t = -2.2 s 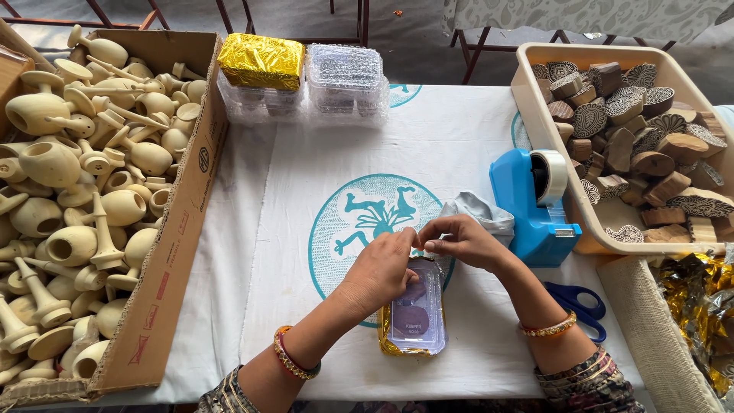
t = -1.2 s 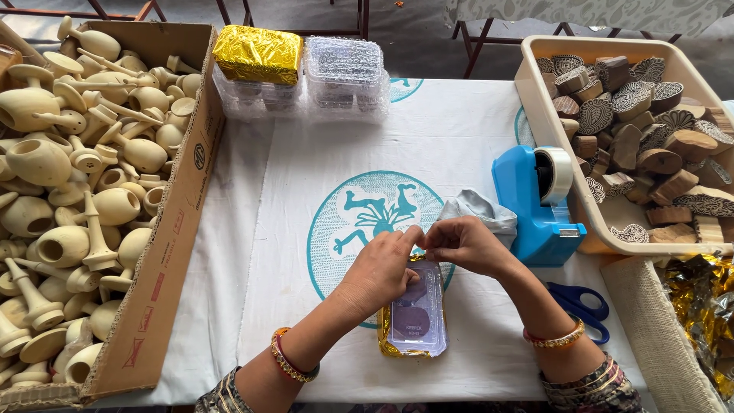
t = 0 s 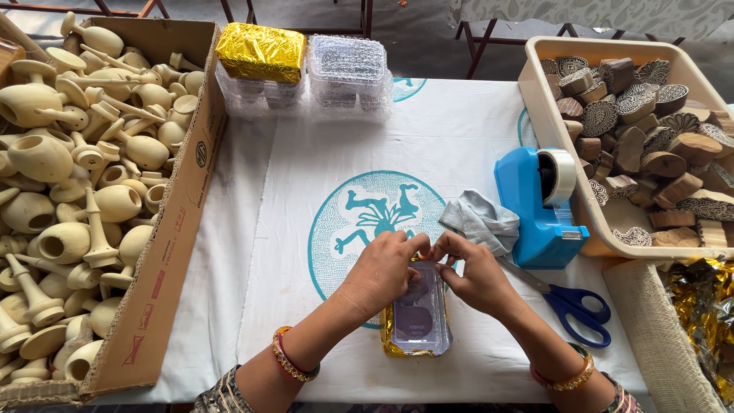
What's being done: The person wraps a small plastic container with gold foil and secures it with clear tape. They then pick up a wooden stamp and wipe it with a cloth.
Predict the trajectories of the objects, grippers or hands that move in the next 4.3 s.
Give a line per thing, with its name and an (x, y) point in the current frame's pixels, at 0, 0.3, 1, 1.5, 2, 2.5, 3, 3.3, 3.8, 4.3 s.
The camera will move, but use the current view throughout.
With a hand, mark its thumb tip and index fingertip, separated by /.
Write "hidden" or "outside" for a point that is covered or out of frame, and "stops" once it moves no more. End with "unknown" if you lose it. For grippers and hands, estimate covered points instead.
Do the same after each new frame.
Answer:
plastic container wrapped in gold foil: (415, 310) (416, 309) (417, 312) (416, 313) (415, 310) (414, 311) (414, 311) (403, 300) (410, 214) (404, 218)
left hand: (417, 276)/(421, 255) (420, 278)/(419, 261) (419, 279)/(416, 264) (420, 278)/(415, 264) (418, 278)/(421, 247) (419, 279)/(415, 261) (420, 273)/(418, 263) (411, 256)/(412, 249) (380, 210)/(381, 205) (401, 260)/(391, 186)
right hand: (439, 269)/(437, 261) (435, 255)/(437, 242) (427, 257)/(420, 252) (426, 254)/(427, 250) (433, 259)/(424, 259) (444, 260)/(430, 245) (443, 362)/(417, 332) (422, 351)/(408, 357) (453, 199)/(439, 195) (411, 248)/(406, 189)

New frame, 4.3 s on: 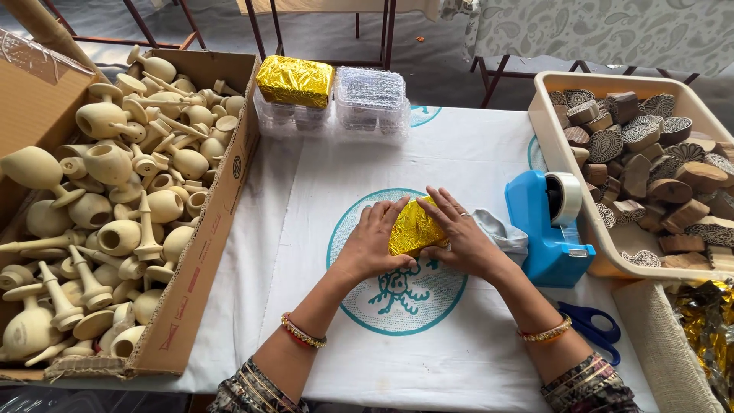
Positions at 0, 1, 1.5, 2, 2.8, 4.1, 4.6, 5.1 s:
plastic container wrapped in gold foil: (416, 227) (395, 229) (353, 147) (284, 56) (283, 63) (310, 77) stops
left hand: (413, 267)/(405, 198) (374, 262)/(377, 189) (348, 216)/(333, 184) (363, 226)/(350, 191) (361, 223)/(348, 189) (380, 226)/(374, 197) (363, 225)/(356, 197) (357, 225)/(349, 196)
right hand: (422, 256)/(418, 201) (406, 265)/(390, 206) (366, 186)/(358, 128) (296, 89)/(295, 40) (317, 110)/(306, 48) outside outside outside

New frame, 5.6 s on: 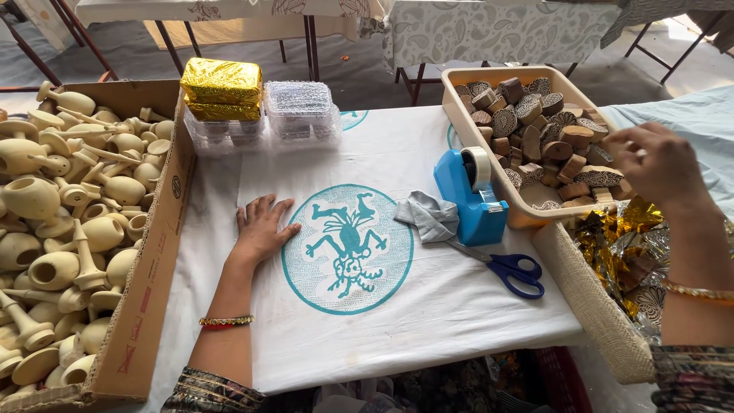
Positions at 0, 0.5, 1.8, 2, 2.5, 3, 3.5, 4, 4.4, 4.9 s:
dark oval carved wooden stamp: hidden hidden hidden hidden hidden (448, 155) (358, 221) (355, 238) (364, 233) (360, 229)
small light carved wooden stamp: hidden hidden hidden hidden hidden (436, 179) (339, 244) (327, 240) (317, 234) (317, 228)
left hand: (301, 228)/(291, 201) (303, 229)/(294, 202) (308, 228)/(299, 201) (309, 228)/(300, 201) (311, 228)/(302, 202) (317, 227)/(310, 201) (346, 257)/(350, 210) (332, 253)/(328, 233) (325, 232)/(308, 240) (332, 243)/(331, 211)
right hand: (623, 150)/(610, 149) (521, 157)/(539, 124) (540, 184)/(542, 155) (541, 184)/(547, 156) (537, 188)/(543, 160) (440, 177)/(441, 147) (361, 237)/(356, 220) (359, 254)/(345, 229) (374, 245)/(348, 219) (392, 208)/(372, 197)

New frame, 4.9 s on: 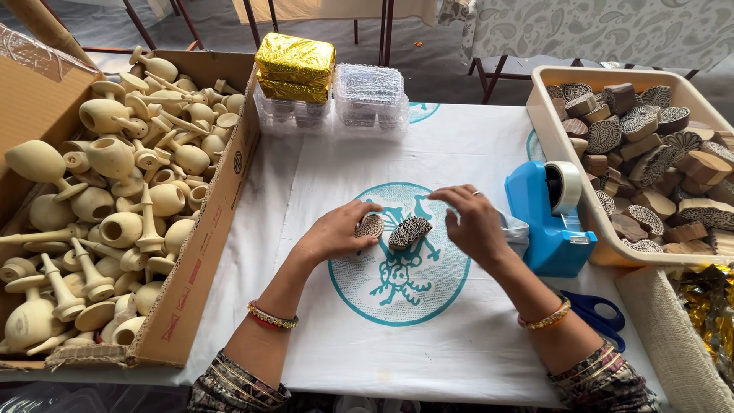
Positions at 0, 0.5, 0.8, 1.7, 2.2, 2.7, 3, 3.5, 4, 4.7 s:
dark oval carved wooden stamp: (409, 233) (409, 229) (409, 243) (407, 230) (406, 222) (403, 220) (372, 201) (369, 201) (402, 230) (385, 220)
light grey cloth: (514, 233) (473, 224) (475, 231) (397, 233) (420, 196) (417, 193) (392, 211) (401, 209) (415, 198) (403, 215)
left hand: (378, 243)/(381, 209) (416, 263)/(426, 225) (399, 261)/(423, 216) (403, 255)/(400, 188) (396, 231)/(403, 191) (410, 229)/(397, 202) (388, 211)/(374, 182) (389, 209)/(373, 178) (415, 233)/(394, 219) (380, 208)/(380, 199)
right hand: (447, 215)/(428, 200) (495, 241)/(474, 213) (493, 239)/(470, 215) (413, 250)/(395, 243) (431, 219)/(421, 210) (424, 225)/(422, 194) (402, 242)/(394, 212) (405, 238)/(399, 206) (422, 228)/(417, 197) (393, 249)/(400, 205)

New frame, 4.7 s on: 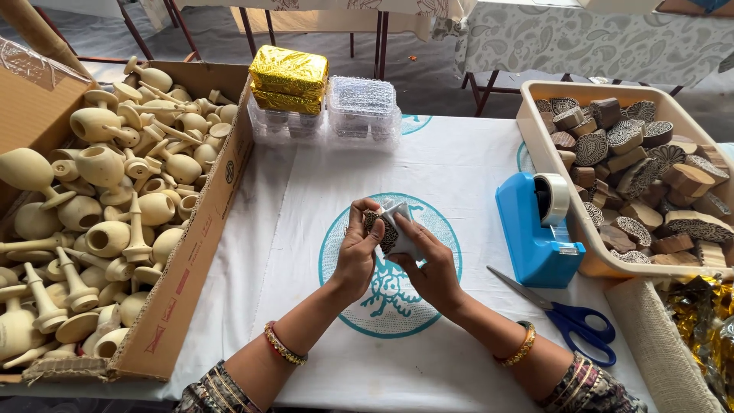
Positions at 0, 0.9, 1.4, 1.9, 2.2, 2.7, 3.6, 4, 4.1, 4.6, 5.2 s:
dark oval carved wooden stamp: (381, 229) (372, 214) (407, 248) (379, 229) (406, 243) (381, 228) (427, 244) (428, 236) stops
small light carved wooden stamp: (363, 236) (363, 236) (363, 236) (363, 236) (363, 236) (365, 236) (369, 234) (375, 227) (376, 226) (379, 220) (383, 211)
light grey cloth: (399, 225) (396, 215) (416, 207) (398, 214) (412, 208) (398, 217) (424, 214) (430, 194) (387, 223) (387, 220) (399, 219)
left hand: (376, 218)/(376, 209) (384, 222)/(369, 189) (412, 246)/(393, 241) (387, 225)/(386, 213) (409, 243)/(404, 215) (387, 223)/(382, 211) (378, 231)/(366, 215) (394, 241)/(380, 220) (395, 240)/(382, 212) (388, 227)/(387, 196) (386, 223)/(375, 206)
right hand: (388, 258)/(396, 215) (393, 253)/(399, 213) (424, 232)/(423, 205) (402, 246)/(403, 213) (421, 232)/(418, 203) (400, 251)/(400, 219) (430, 230)/(427, 210) (440, 217)/(433, 202) (416, 236)/(403, 225) (407, 251)/(383, 241) (410, 249)/(399, 223)

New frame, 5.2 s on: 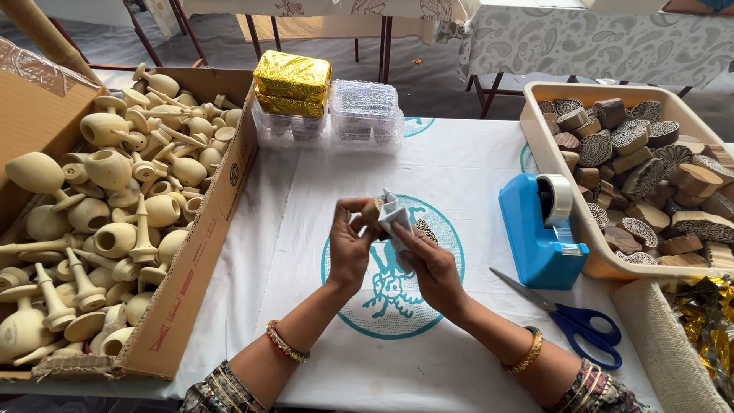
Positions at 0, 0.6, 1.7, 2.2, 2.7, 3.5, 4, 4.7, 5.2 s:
plastic container wrapped in gold foil: (292, 75) (292, 75) (292, 75) (292, 75) (292, 75) (292, 75) (292, 75) (292, 75) (321, 82)
small light carved wooden stamp: (373, 211) (392, 242) (391, 226) (380, 226) (387, 225) (402, 251) (367, 217) (391, 249) (403, 247)
light grey cloth: (395, 220) (407, 214) (408, 210) (396, 225) (402, 216) (406, 214) (392, 247) (389, 281) (389, 281)
left hand: (383, 224)/(372, 207) (408, 250)/(397, 231) (404, 240)/(384, 219) (391, 231)/(387, 214) (390, 232)/(376, 217) (406, 252)/(390, 235) (364, 209)/(370, 194) (406, 249)/(405, 249) (420, 249)/(421, 252)
right hand: (406, 250)/(395, 224) (412, 243)/(406, 213) (411, 243)/(407, 206) (407, 248)/(392, 224) (413, 241)/(408, 207) (416, 242)/(412, 208) (401, 256)/(390, 233) (338, 178)/(323, 114) (343, 123)/(333, 46)

